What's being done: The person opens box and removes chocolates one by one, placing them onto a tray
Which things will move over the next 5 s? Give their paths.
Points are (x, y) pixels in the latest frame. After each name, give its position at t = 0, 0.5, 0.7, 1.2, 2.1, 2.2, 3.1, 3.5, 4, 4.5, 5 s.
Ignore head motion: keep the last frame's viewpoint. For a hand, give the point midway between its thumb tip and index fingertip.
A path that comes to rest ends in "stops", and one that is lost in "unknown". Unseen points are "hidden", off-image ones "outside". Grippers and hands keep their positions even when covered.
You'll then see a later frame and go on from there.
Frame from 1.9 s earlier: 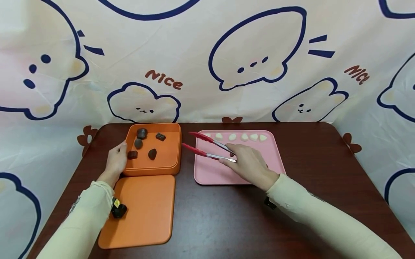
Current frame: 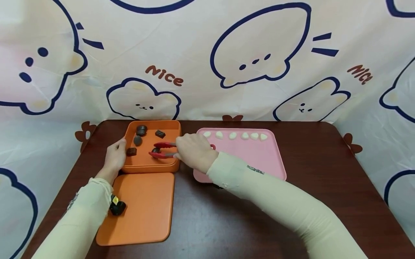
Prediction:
red and steel tongs: (176, 150) (178, 153) (176, 153) (176, 151) (191, 147) (195, 148) (228, 154) (234, 159) (235, 163) (236, 163) (231, 156)
oval dark chocolate: (156, 151) (157, 152) (154, 152) (151, 147) (165, 138) (168, 138) (200, 142) (206, 148) (207, 154) stops
right hand: (174, 154) (175, 157) (174, 158) (176, 157) (195, 154) (198, 154) (232, 163) (236, 167) (236, 171) (237, 170) (235, 165)

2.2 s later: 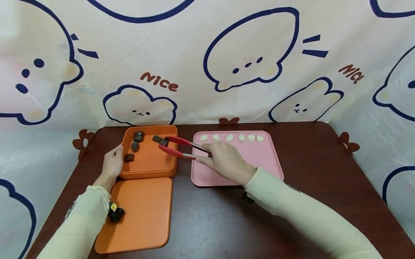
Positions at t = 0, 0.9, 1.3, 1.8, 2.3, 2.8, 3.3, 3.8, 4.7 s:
red and steel tongs: (191, 151) (224, 157) (230, 161) (232, 165) (232, 165) (227, 158) (211, 153) (187, 150) (160, 156)
oval dark chocolate: (164, 142) (196, 146) (202, 151) (203, 158) stops
right hand: (194, 158) (228, 165) (233, 170) (233, 173) (234, 172) (231, 167) (219, 162) (193, 158) (161, 161)

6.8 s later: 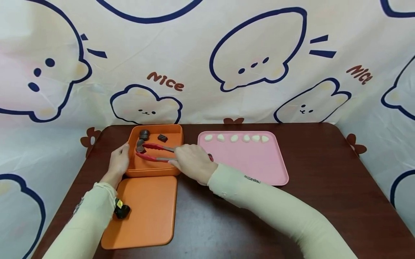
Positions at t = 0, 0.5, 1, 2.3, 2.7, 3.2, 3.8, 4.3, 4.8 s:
red and steel tongs: (168, 154) (173, 152) (184, 156) (216, 162) (230, 165) (244, 165) (248, 167) (251, 164) (241, 156)
square brown chocolate: (141, 150) (145, 146) (154, 150) (185, 152) (198, 154) (212, 153) (219, 157) stops
right hand: (170, 162) (176, 159) (187, 164) (220, 171) (232, 173) (245, 173) (251, 177) (252, 170) (245, 167)

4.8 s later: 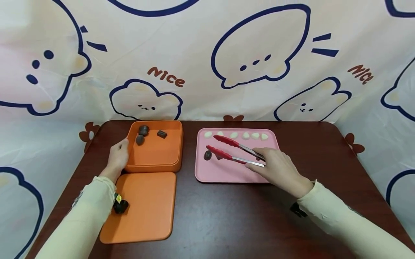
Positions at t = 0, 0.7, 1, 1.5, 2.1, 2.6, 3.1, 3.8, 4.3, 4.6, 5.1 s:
red and steel tongs: (241, 154) (213, 147) (200, 146) (185, 140) (178, 138) (176, 137) (178, 141) (190, 143) (205, 146) (215, 149) (228, 153)
rectangular dark chocolate: (162, 134) (162, 134) (162, 134) (162, 134) (162, 134) (160, 135) (158, 137) (168, 137) (180, 138) (189, 141) (201, 144)
right hand: (244, 165) (217, 157) (203, 153) (186, 147) (177, 144) (175, 144) (179, 147) (194, 150) (209, 155) (219, 157) (232, 162)

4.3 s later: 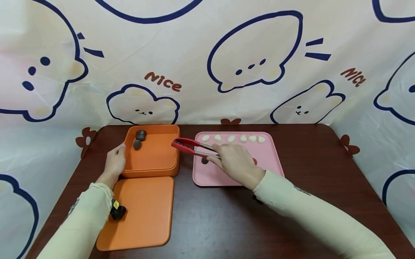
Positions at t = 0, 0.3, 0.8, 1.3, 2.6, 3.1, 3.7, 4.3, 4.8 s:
red and steel tongs: (202, 150) (212, 152) (225, 156) (234, 160) (258, 166) (258, 162) (237, 158) (209, 153) (194, 152)
rectangular dark chocolate: (177, 142) (186, 144) (198, 147) (207, 151) (231, 156) stops
right hand: (206, 158) (216, 161) (230, 165) (238, 169) (261, 174) (260, 169) (240, 166) (213, 163) (198, 161)

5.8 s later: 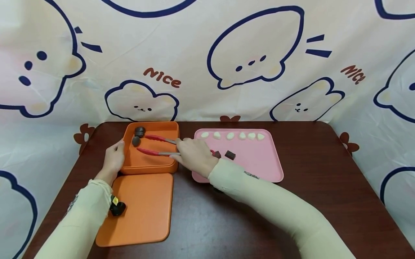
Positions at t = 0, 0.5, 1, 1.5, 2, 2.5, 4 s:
red and steel tongs: (169, 147) (162, 149) (157, 143) (158, 143) (161, 145) (166, 144) (244, 156)
rounded grey-brown chocolate: (136, 141) (136, 141) (136, 141) (139, 141) (140, 140) (140, 136) (211, 141)
right hand: (171, 153) (161, 152) (156, 149) (156, 149) (161, 151) (169, 149) (244, 165)

